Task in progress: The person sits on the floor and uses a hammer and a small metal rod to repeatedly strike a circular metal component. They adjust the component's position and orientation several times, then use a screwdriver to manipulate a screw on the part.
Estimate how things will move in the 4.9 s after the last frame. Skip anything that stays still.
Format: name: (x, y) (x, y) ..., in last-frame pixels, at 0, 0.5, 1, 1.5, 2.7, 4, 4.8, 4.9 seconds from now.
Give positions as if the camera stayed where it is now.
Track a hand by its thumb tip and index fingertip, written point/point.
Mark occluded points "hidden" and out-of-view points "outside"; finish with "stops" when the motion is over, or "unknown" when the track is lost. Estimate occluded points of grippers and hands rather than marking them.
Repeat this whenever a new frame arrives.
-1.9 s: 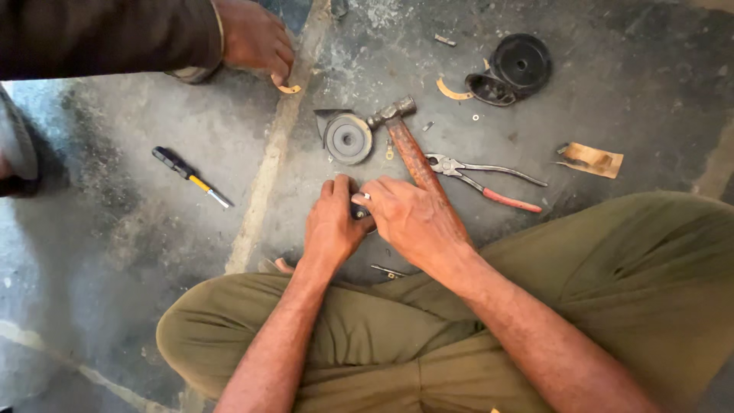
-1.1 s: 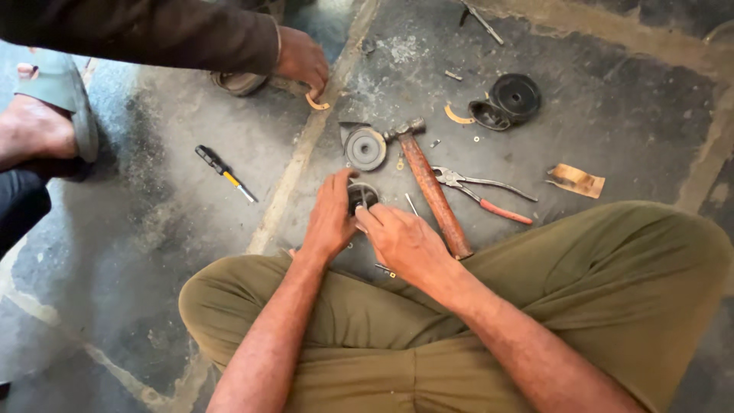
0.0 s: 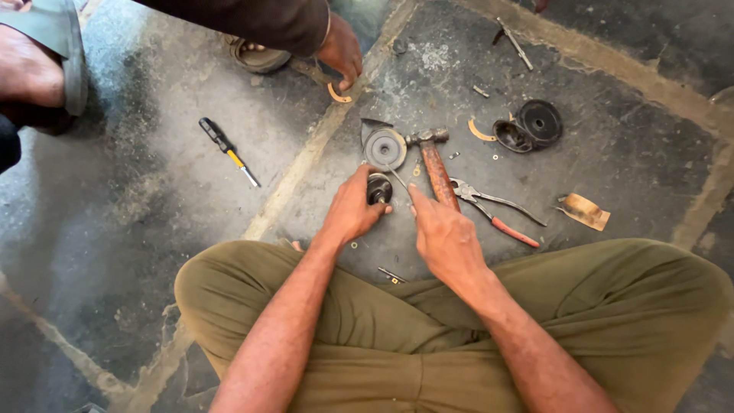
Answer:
green and yellow screwdriver: hidden (423, 214) (427, 208) (417, 211) (426, 198) (421, 210) (432, 204) (442, 207)
thin metal rod: (401, 181) (427, 175) stops
left hand: (389, 210)/(376, 173) (376, 218)/(365, 180) (384, 218)/(374, 179) (382, 220)/(378, 182) (392, 213)/(389, 175) (394, 213)/(393, 176) (386, 204)/(380, 171) (385, 207)/(370, 174)
right hand: (418, 216)/(413, 193) (431, 239)/(434, 233) (428, 221)/(426, 200) (419, 223)/(415, 209) (421, 208)/(422, 183) (421, 222)/(418, 200) (429, 214)/(432, 191) (440, 217)/(446, 200)

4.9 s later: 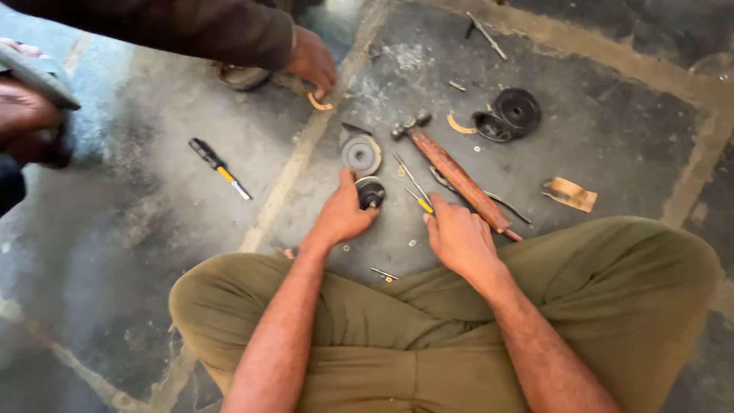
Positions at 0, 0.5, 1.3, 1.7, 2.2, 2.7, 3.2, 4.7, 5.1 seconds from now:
round black metal component: (369, 193) (384, 213) (390, 193) (390, 193) (387, 187) (389, 187) (388, 192) stops
green and yellow screwdriver: (427, 208) (421, 246) (421, 246) (438, 231) hidden hidden hidden hidden (446, 228)
thin metal rod: (411, 177) (419, 191) (382, 191) (365, 171) (366, 188) (353, 189) (370, 195) (373, 195) (398, 205)
left hand: (374, 212)/(357, 181) (376, 228)/(378, 186) (390, 194)/(393, 181) (379, 185)/(374, 182) (378, 200)/(376, 190) (367, 191)/(368, 181) (377, 199)/(377, 188) (384, 207)/(387, 195) (401, 215)/(402, 204)
right hand: (427, 218)/(432, 201) (439, 224)/(440, 210) (406, 216)/(427, 192) (441, 237)/(447, 225) (407, 215)/(391, 177) (413, 206)/(402, 187) (406, 214)/(396, 177) (417, 204)/(408, 180) (427, 195)/(423, 170)

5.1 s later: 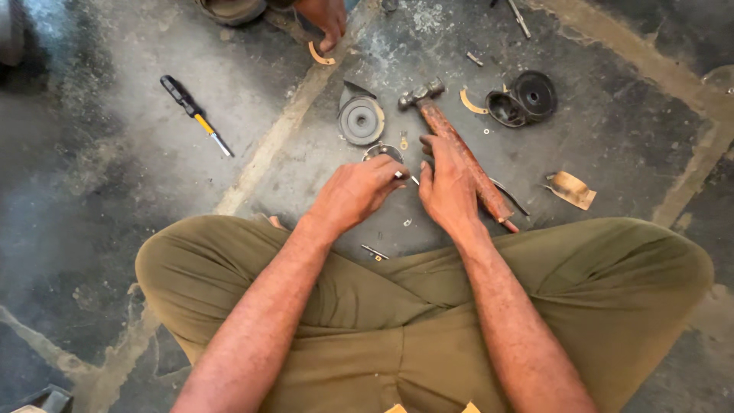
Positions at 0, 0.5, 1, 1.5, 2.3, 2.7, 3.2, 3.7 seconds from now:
wooden-handled hammer: (458, 149) (458, 149) (458, 149) (458, 149) (456, 144) (458, 141) (462, 216) (460, 209)
thin metal rod: (398, 174) (391, 169) (384, 164) (396, 161) (406, 158) (403, 161) hidden hidden
left hand: (400, 185)/(402, 173) (397, 189)/(402, 177) (399, 179)/(390, 170) (406, 180)/(394, 170) (409, 170)/(399, 162) (408, 170)/(399, 164) (403, 172)/(403, 162) (401, 168)/(398, 157)
right hand: (425, 166)/(424, 138) (441, 178)/(468, 135) (429, 165)/(431, 140) (442, 155)/(453, 129) (448, 173)/(468, 142) (453, 155)/(475, 112) (460, 252)/(484, 196) (458, 243)/(481, 192)

